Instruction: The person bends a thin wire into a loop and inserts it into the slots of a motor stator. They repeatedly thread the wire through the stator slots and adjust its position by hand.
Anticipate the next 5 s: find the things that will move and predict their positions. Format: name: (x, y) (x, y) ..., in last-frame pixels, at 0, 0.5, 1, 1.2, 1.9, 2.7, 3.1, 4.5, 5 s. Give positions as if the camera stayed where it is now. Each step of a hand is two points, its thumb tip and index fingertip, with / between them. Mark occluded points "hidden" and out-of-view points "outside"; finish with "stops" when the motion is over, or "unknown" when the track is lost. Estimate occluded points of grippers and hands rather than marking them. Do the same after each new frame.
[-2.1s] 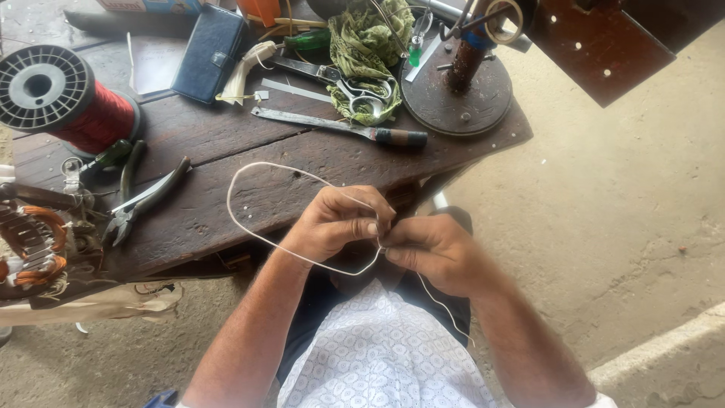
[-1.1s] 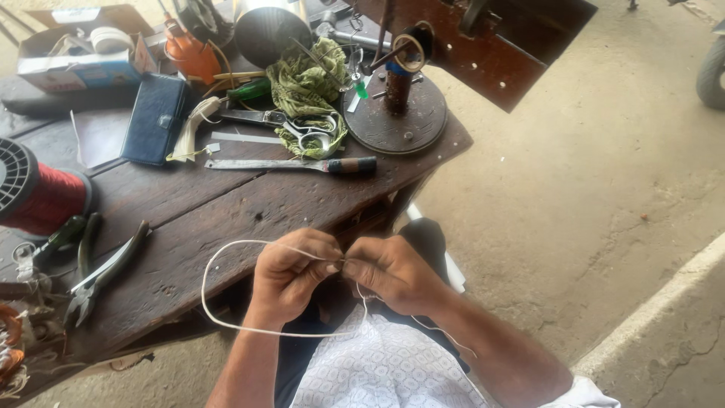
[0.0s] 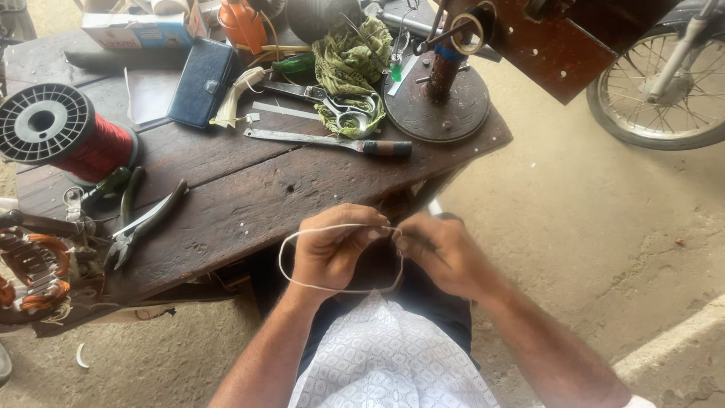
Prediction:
thin wire loop: (342, 258) (365, 230) (378, 220) (372, 221) (383, 206) (410, 186) (409, 191) stops
left hand: (377, 230)/(382, 223) (292, 193)/(331, 173) (327, 196)/(339, 201) (316, 192)/(329, 204) (332, 184)/(331, 197) (353, 171)/(360, 151) (347, 167)/(356, 164) (337, 163)/(344, 159) (334, 164)/(339, 160)
right hand: (402, 243)/(397, 243) (418, 219)/(415, 217) (433, 212)/(431, 198) (421, 222)/(419, 211) (433, 208)/(432, 183) (465, 201)/(469, 180) (467, 203)/(468, 182) (457, 219)/(463, 188) (466, 206)/(484, 186)

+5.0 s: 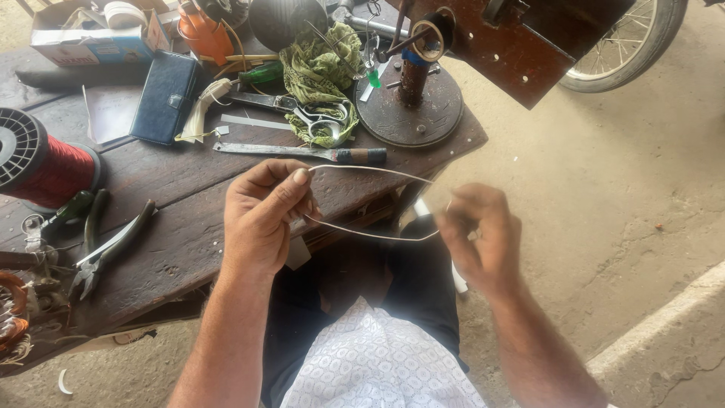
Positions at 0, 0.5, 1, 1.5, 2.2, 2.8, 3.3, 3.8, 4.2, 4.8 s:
thin wire loop: (374, 202) (377, 209) (369, 196) (377, 196) (440, 171) (432, 119) (379, 171) (417, 154) outside outside
left hand: (300, 178)/(306, 173) (300, 190)/(303, 189) (290, 166)/(292, 161) (303, 165)/(307, 160) (359, 208)/(364, 189) (306, 209)/(328, 101) (333, 149)/(331, 95) (341, 170)/(341, 75) (374, 187)/(364, 172) (361, 198)/(355, 187)
right hand: (439, 211)/(455, 190) (455, 203)/(454, 199) (434, 232)/(451, 189) (449, 223)/(454, 198) (523, 204)/(518, 173) (530, 200)/(513, 150) (435, 249)/(472, 162) (478, 242)/(522, 184) (606, 58)/outside (558, 7)/outside

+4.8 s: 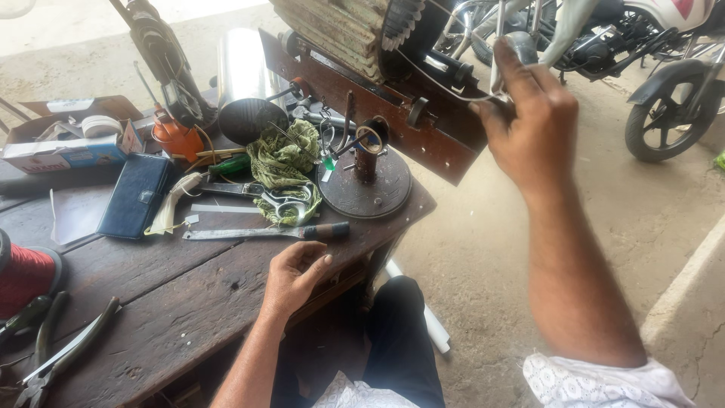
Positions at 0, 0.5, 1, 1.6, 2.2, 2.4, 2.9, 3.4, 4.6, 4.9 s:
thin wire loop: (447, 51) (403, 40) (421, 33) (435, 5) (422, 10) (429, 10) (428, 12) (427, 10) (416, 27) (421, 25)
left hand: (329, 259)/(323, 248) (268, 200)/(269, 197) outside outside outside outside outside outside outside outside
right hand: (467, 100)/(498, 45) (424, 44)/outside (428, 41)/outside (444, 31)/outside (438, 40)/(447, 3) (442, 39)/(452, 2) (445, 40)/(451, 6) (440, 39)/(449, 8) (415, 54)/(403, 45) (429, 52)/(411, 35)

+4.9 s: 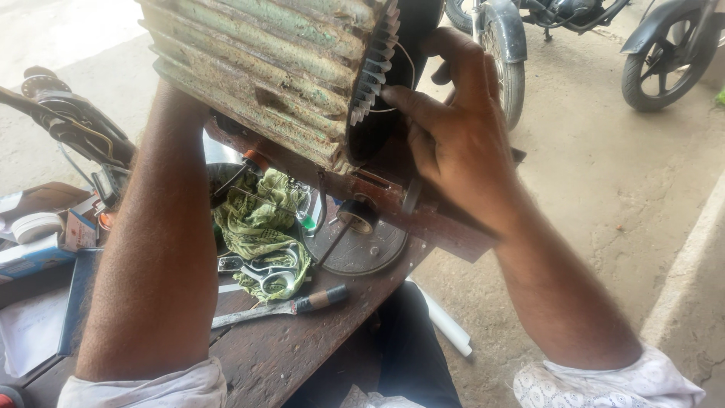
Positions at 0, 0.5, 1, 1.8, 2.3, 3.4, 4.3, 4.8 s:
left hand: (213, 15)/(227, 12) (211, 16)/(227, 13) (207, 9)/(223, 7) (208, 3)/(224, 1) outside (187, 2)/(207, 0) outside (199, 5)/(222, 2)
right hand: (415, 106)/(390, 95) (424, 108)/(395, 83) (424, 115)/(399, 73) (429, 95)/(433, 73) (425, 82)/(428, 74) (410, 88)/(423, 83) (391, 93)/(406, 59) (381, 96)/(401, 46)

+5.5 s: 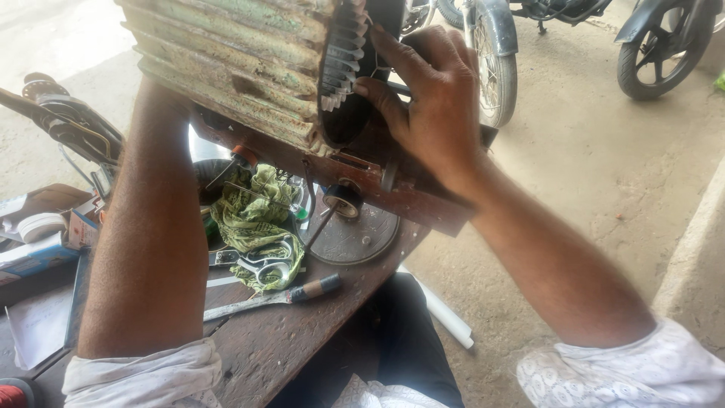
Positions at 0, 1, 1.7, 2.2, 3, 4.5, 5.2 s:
thin wire loop: (369, 59) (255, 170) (268, 148) (270, 143) (264, 144) (390, 91) (374, 105)
ribbed motor stator: (263, 59) (295, 104) (316, 81) (308, 79) (289, 90) (311, 39) (305, 51)
brown metal swivel stand: (349, 187) (351, 232) (284, 232) (282, 226) (321, 244) (409, 190) (417, 212)
left hand: outside (318, 278)/(265, 198) (248, 130)/(151, 45) (233, 101)/(150, 62) (248, 240)/(221, 231) (425, 207)/(391, 132) (428, 195)/(387, 165)
right hand: (360, 87)/(376, 39) (397, 288)/(398, 287) (286, 280)/(321, 232) (277, 276)/(328, 234) (443, 209)/(450, 190) (382, 69)/(404, 62) (382, 49)/(410, 62)

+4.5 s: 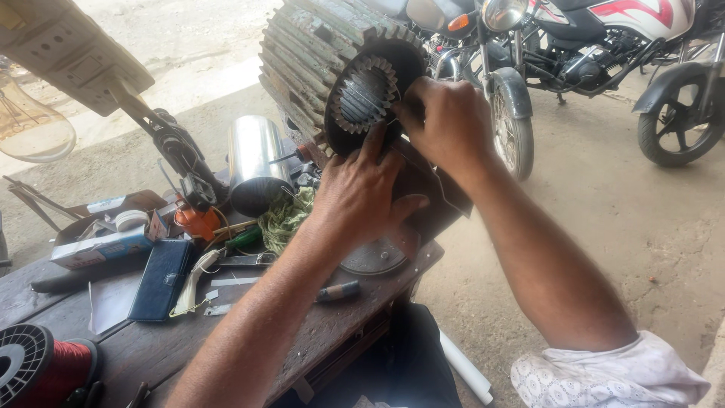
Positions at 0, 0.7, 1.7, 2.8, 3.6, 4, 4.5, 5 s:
thin wire loop: (397, 113) (383, 119) (351, 130) (351, 130) (364, 110) hidden hidden hidden
ribbed motor stator: (346, 77) (341, 85) (329, 100) (315, 96) (313, 91) (317, 88) (324, 88) (334, 90)
brown metal swivel stand: (413, 198) (419, 218) (394, 204) (353, 188) (330, 184) (339, 187) (358, 197) (364, 196)
left hand: (423, 205)/(399, 148) (424, 194)/(395, 173) (392, 193)/(399, 160) (388, 188)/(383, 178) (424, 180)/(409, 165) (453, 201)/(433, 166) (226, 134)/(249, 122) (270, 91)/(284, 85)
right hand: (395, 103)/(412, 100) (396, 91)/(418, 101) (447, 131)/(455, 125) (417, 137)/(430, 130) (394, 119)/(394, 103) (390, 105)/(397, 102) (393, 108)/(394, 103) (388, 108)/(388, 91)

